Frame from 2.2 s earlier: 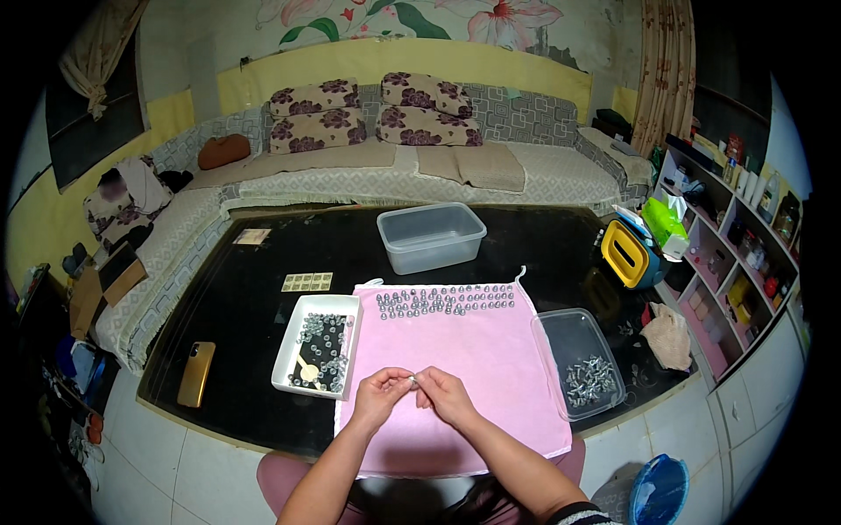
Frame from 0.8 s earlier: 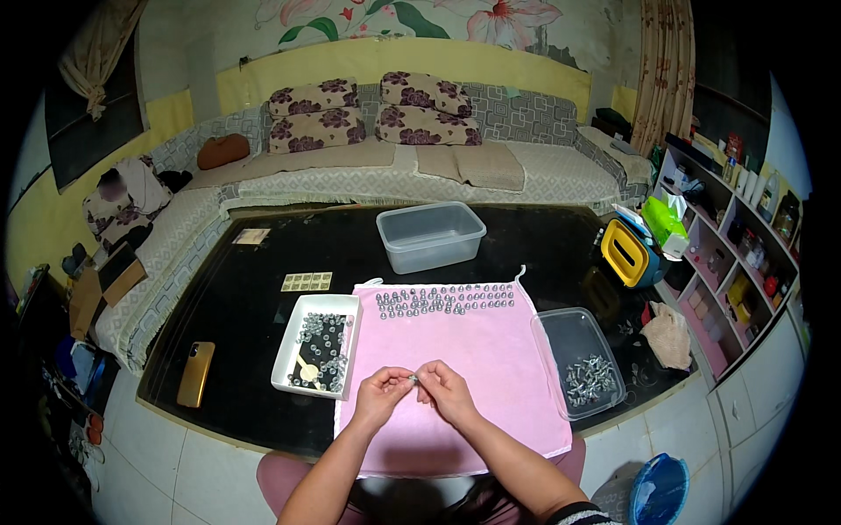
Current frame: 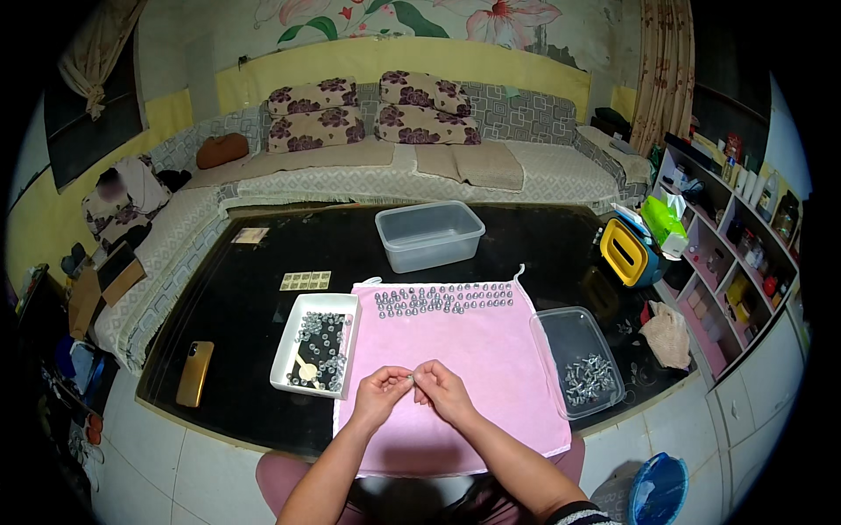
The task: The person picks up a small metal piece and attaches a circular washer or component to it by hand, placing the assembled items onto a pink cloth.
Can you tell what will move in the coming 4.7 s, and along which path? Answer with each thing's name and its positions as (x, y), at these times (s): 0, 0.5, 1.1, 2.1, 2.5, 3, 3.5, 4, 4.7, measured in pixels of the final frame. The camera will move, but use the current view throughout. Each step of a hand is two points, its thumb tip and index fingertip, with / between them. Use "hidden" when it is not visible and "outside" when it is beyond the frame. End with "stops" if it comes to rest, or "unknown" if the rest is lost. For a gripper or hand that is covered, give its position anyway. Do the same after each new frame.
small silver bolt: (414, 378) (413, 378) (414, 378) (413, 377) (431, 355) (449, 330) (465, 308) stops
small silver nut: (411, 377) (411, 376) (411, 377) (411, 377) (429, 356) (448, 331) (465, 309) stops
right hand: (422, 369)/(415, 384) (421, 369)/(414, 386) (422, 369)/(415, 388) (416, 375)/(416, 386) (414, 378)/(421, 379) (437, 371)/(434, 368) (470, 309)/(468, 307) (478, 311)/(475, 307) (570, 369)/(568, 362)

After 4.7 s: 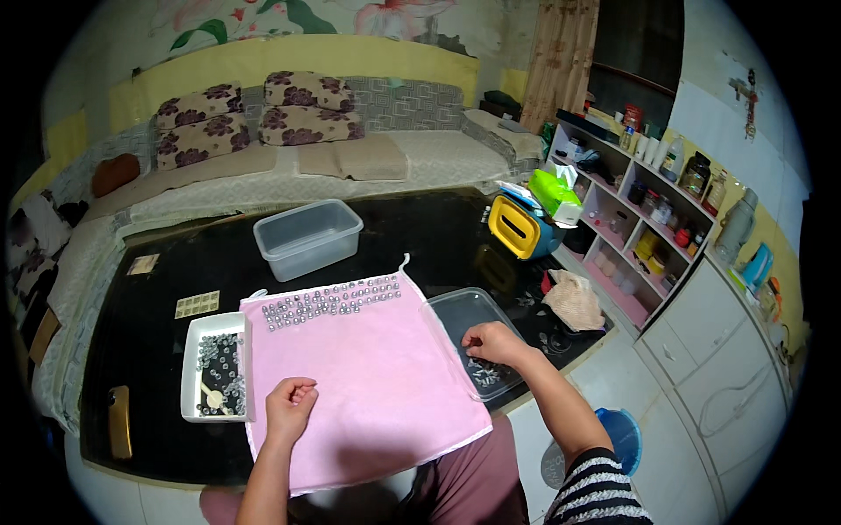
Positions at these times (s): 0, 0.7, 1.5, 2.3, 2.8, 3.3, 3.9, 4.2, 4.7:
small silver bolt: hidden hidden (349, 385) (314, 380) stops
left hand: (317, 393)/(314, 385) (235, 377)/(231, 367) (243, 372)/(242, 371) (310, 385)/(309, 379) (311, 386)/(309, 379) (307, 383)/(304, 376) stops
right hand: (474, 350)/(471, 344) (414, 366)/(414, 364) (352, 381)/(352, 375) (315, 378)/(313, 374) (316, 380)/(314, 375) (313, 377)/(318, 376) (312, 378)/(318, 386) stops

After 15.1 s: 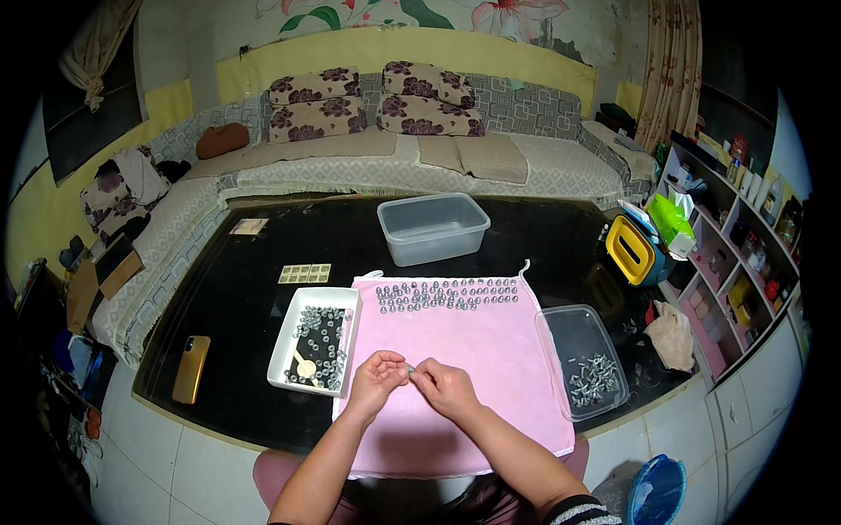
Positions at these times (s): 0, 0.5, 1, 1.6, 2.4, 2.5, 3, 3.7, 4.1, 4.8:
small silver bolt: (413, 369) (412, 371) (410, 374) (450, 345) (480, 303) stops
small silver nut: (411, 369) (411, 371) (410, 374) (450, 345) (480, 306) stops
small silver bolt: hidden hidden hidden hidden hidden hidden hidden hidden (488, 374) (442, 370)
left hand: (405, 369)/(403, 360) (406, 370)/(403, 361) (407, 371)/(403, 362) (414, 379)/(410, 369) (412, 382)/(412, 370) (412, 382)/(412, 370) (411, 383)/(411, 372) (335, 351)/(335, 341) (333, 358)/(330, 351) (374, 353)/(376, 346)
right hand: (414, 375)/(422, 373) (412, 379)/(421, 377) (412, 381)/(420, 381) (458, 344)/(454, 345) (484, 306)/(486, 305) (490, 308)/(491, 306) (574, 362)/(574, 351) (506, 373)/(510, 370) (491, 379)/(494, 376) (444, 374)/(446, 371)

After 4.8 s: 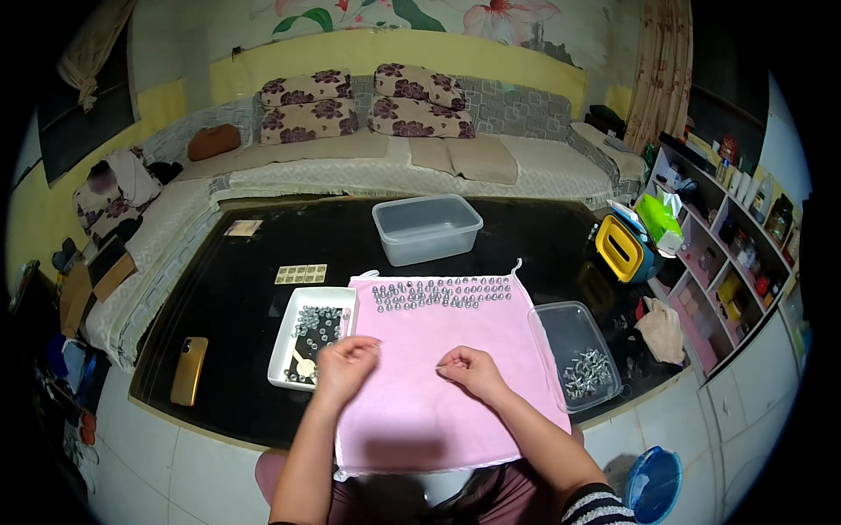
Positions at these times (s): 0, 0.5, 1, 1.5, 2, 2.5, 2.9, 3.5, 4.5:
small silver bolt: (439, 366) (414, 367) stops
small silver nut: (378, 345) (410, 367) stops
left hand: (373, 351)/(375, 344) (409, 370)/(411, 363) stops
right hand: (441, 370)/(443, 367) (417, 368)/(416, 366) (417, 368)/(417, 365) (419, 365)/(418, 365) (417, 364)/(415, 365) (419, 364)/(420, 363) (420, 360)/(420, 365) (418, 362)/(417, 366) (418, 361)/(416, 375)

